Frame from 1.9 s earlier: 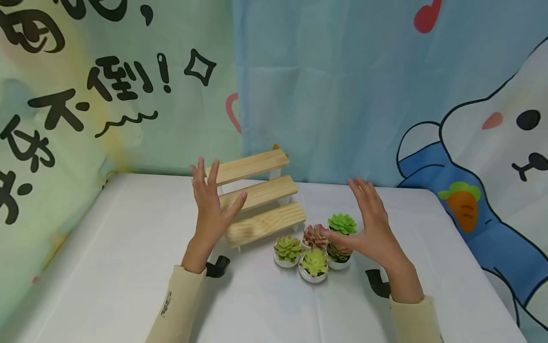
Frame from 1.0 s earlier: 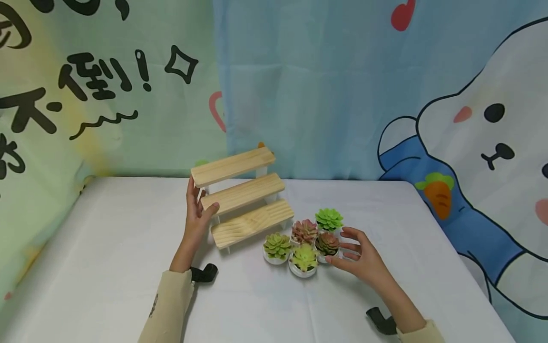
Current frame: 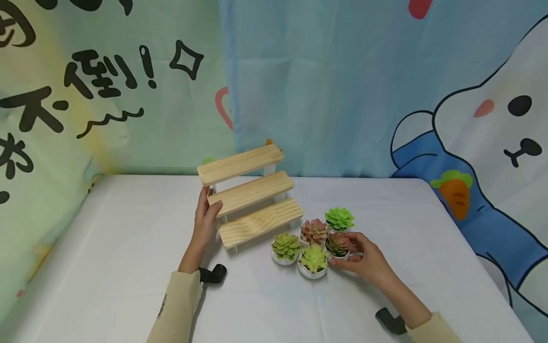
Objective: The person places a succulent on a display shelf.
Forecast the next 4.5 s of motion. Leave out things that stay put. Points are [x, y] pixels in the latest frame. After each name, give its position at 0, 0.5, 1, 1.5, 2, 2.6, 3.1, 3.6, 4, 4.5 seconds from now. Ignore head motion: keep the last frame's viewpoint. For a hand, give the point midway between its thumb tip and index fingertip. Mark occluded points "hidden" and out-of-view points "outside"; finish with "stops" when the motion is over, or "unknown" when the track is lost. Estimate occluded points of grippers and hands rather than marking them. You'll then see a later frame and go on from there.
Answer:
dark green and red succulent in round white pot: [338, 248] [341, 250] [350, 256] [352, 249] [349, 233] [321, 210] [297, 181] [269, 165] [250, 159] [228, 156]
right hand: [350, 242] [353, 244] [363, 249] [365, 243] [362, 227] [336, 203] [313, 177] [287, 163] [268, 157] [248, 155]

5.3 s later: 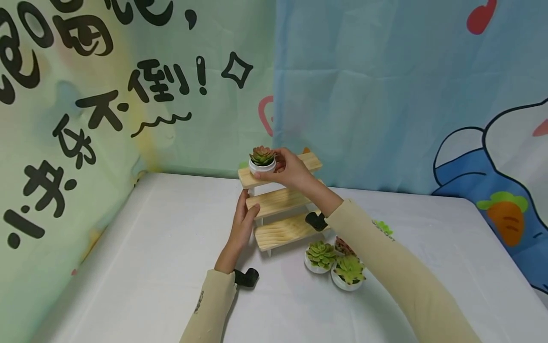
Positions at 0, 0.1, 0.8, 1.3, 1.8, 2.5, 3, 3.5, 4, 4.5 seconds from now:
right hand: [283, 163] [284, 164] [311, 173] [347, 188] [377, 202] [392, 216] [394, 222] [388, 231] stops

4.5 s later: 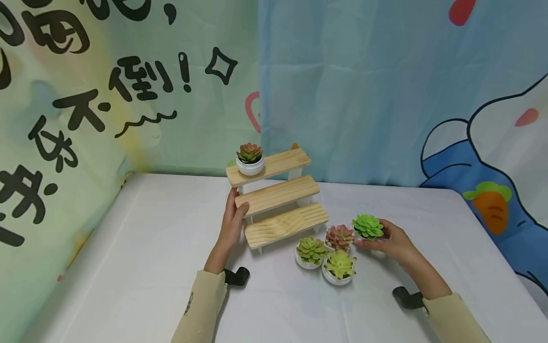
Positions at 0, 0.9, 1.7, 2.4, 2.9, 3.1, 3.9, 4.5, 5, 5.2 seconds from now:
bright green succulent in round white pot: [366, 230] [369, 210] [347, 186] [320, 164] [295, 151] [289, 150] [284, 150] stops
right hand: [378, 226] [376, 207] [357, 184] [330, 164] [307, 154] [302, 152] [300, 155] [315, 165] [336, 191] [346, 209]

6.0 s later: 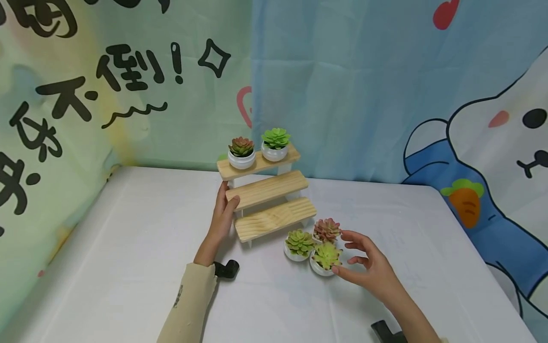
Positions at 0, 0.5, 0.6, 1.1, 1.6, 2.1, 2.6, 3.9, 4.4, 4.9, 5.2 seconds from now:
yellow-green succulent in round white pot: [326, 258] [326, 258] [326, 258] [326, 259] [325, 259] [332, 264] [345, 268] [309, 231] [283, 214] [269, 198] [264, 191]
right hand: [350, 242] [346, 249] [344, 251] [342, 252] [343, 253] [348, 258] [359, 263] [326, 227] [302, 211] [289, 195] [285, 188]

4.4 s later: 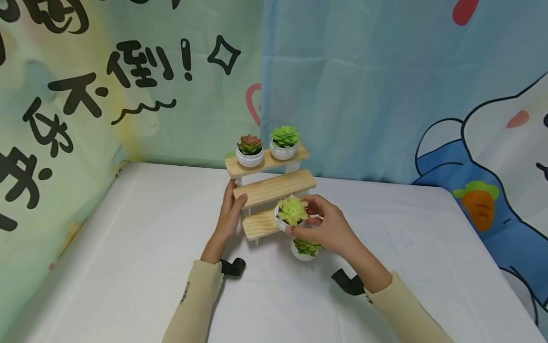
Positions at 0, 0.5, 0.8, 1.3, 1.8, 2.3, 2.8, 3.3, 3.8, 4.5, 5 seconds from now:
yellow-green succulent in round white pot: [291, 213] [277, 197] [272, 190] [269, 183] stops
right hand: [311, 210] [297, 194] [293, 187] [290, 181] [286, 181] [295, 180] [318, 187] [337, 200] [351, 211] [350, 224] [348, 229]

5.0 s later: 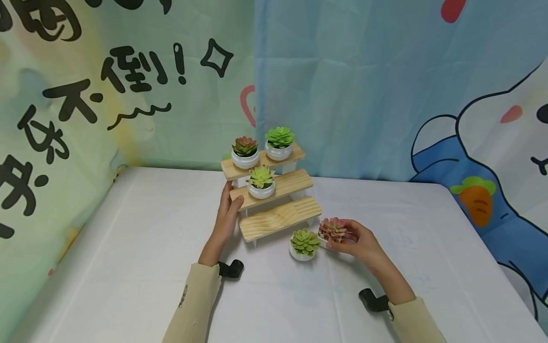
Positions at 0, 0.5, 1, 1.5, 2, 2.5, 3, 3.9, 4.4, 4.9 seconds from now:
pink succulent in square white pot: [331, 232] [332, 233] [337, 233] [340, 229] [339, 217] [324, 199] [310, 182] [295, 172] stops
right hand: [345, 228] [345, 228] [351, 228] [355, 223] [354, 210] [341, 195] [329, 178] [314, 169] [319, 174] [326, 184]

